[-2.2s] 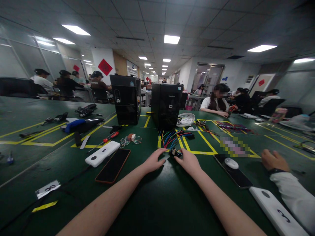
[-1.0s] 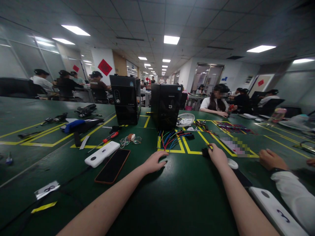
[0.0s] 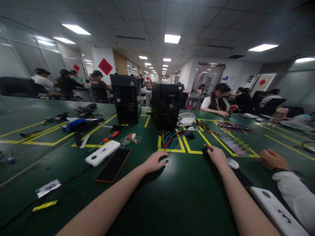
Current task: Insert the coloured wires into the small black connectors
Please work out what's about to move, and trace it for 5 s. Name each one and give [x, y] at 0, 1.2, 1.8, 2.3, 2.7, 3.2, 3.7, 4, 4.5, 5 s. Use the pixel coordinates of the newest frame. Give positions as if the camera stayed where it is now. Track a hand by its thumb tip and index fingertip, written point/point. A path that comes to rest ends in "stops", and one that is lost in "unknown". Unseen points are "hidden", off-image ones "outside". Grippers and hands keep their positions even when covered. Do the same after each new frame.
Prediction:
small black connector: [206, 151] [207, 151] [206, 151] [206, 151] [206, 151] [207, 154] [206, 154] [206, 154] [204, 153] [168, 156]
left hand: [166, 162]/[170, 156] [167, 162]/[170, 157] [166, 162]/[170, 157] [166, 162]/[170, 157] [167, 162]/[170, 157] [166, 162]/[170, 156] [166, 162]/[169, 156] [166, 162]/[169, 156] [166, 162]/[170, 157] [167, 163]/[168, 149]
right hand: [209, 149]/[207, 147] [215, 147]/[214, 147] [213, 151]/[210, 148] [213, 151]/[209, 150] [215, 149]/[216, 147] [212, 148]/[211, 149] [210, 151]/[209, 152] [210, 152]/[209, 154] [207, 154]/[206, 156] [175, 159]/[170, 153]

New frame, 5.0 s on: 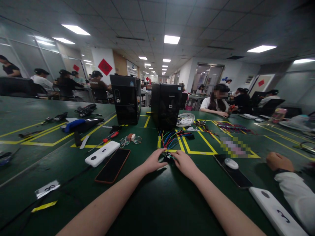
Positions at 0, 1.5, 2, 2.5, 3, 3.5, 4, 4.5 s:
green wire: hidden [184, 163] hidden hidden hidden hidden [169, 172] hidden
blue wire: hidden [183, 157] [190, 161] hidden hidden hidden [168, 174] hidden
left hand: [167, 164]/[168, 149] [164, 159]/[165, 152] [165, 162]/[166, 154] [165, 162]/[166, 155] [168, 166]/[168, 159] [168, 168]/[168, 160] [167, 166]/[167, 158] [166, 163]/[166, 156]
right hand: [175, 159]/[170, 153] [166, 163]/[164, 162] [172, 158]/[168, 157] [169, 162]/[165, 161] [170, 159]/[168, 158] [171, 158]/[169, 159] [173, 155]/[171, 156] [172, 175]/[169, 174]

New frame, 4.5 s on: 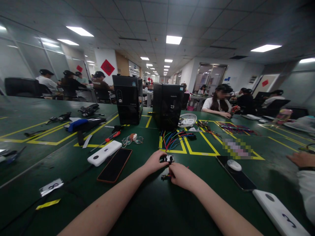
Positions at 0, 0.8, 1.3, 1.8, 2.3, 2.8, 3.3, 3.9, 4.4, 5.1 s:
small black connector: [167, 159] [171, 161] [209, 152] [208, 153] [206, 152] stops
left hand: [168, 163]/[168, 157] [169, 166]/[170, 150] [168, 164]/[170, 152] [168, 164]/[171, 152] [168, 164]/[171, 158] stops
right hand: [173, 176]/[170, 175] [174, 162]/[177, 160] [206, 151]/[213, 155] [214, 147]/[216, 148] [210, 150]/[209, 150] [208, 151]/[206, 151] [209, 150]/[208, 151] [213, 150]/[211, 148] [212, 151]/[210, 148] [213, 146]/[210, 145]

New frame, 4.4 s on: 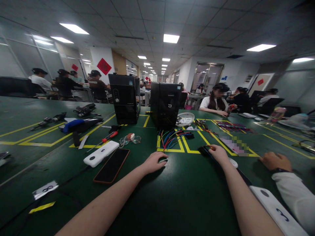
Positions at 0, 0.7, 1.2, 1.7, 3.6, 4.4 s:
small black connector: [202, 150] [202, 150] [201, 150] [201, 150] [203, 152] [168, 158]
blue wire: hidden hidden hidden hidden [207, 163] [179, 172]
left hand: [166, 163]/[168, 158] [166, 163]/[168, 158] [166, 163]/[168, 158] [166, 163]/[168, 158] [166, 163]/[168, 159] [162, 153]/[165, 151]
right hand: [210, 150]/[208, 146] [210, 145]/[207, 144] [206, 146]/[205, 147] [207, 149]/[202, 147] [210, 154]/[206, 151] [178, 163]/[170, 156]

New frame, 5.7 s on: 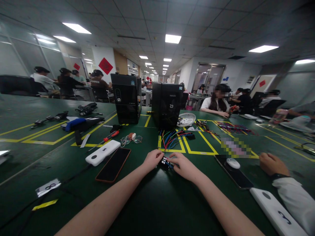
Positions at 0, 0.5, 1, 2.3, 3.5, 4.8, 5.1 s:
green wire: hidden [193, 167] [191, 164] [193, 168] [172, 171] hidden hidden
red wire: hidden [187, 161] hidden [189, 161] [171, 173] hidden hidden
left hand: [163, 153]/[164, 157] [168, 165]/[168, 158] [167, 163]/[167, 156] [169, 169]/[169, 160] [168, 165]/[168, 157] [167, 162]/[168, 156] [167, 162]/[168, 156]
right hand: [176, 165]/[166, 160] [169, 162]/[166, 161] [170, 162]/[167, 160] [171, 159]/[170, 160] [174, 159]/[174, 159] [175, 176]/[173, 175] [175, 173]/[171, 172]

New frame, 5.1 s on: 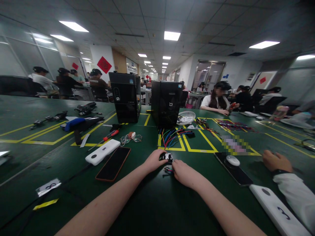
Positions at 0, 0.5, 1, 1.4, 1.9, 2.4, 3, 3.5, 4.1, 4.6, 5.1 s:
small black connector: [166, 157] [170, 160] [202, 150] [205, 150] stops
right hand: [175, 171]/[171, 170] [171, 163]/[173, 157] [199, 150]/[206, 155] [213, 146]/[214, 148] [210, 147]/[210, 148] [209, 147]/[209, 146] [209, 149]/[206, 146] stops

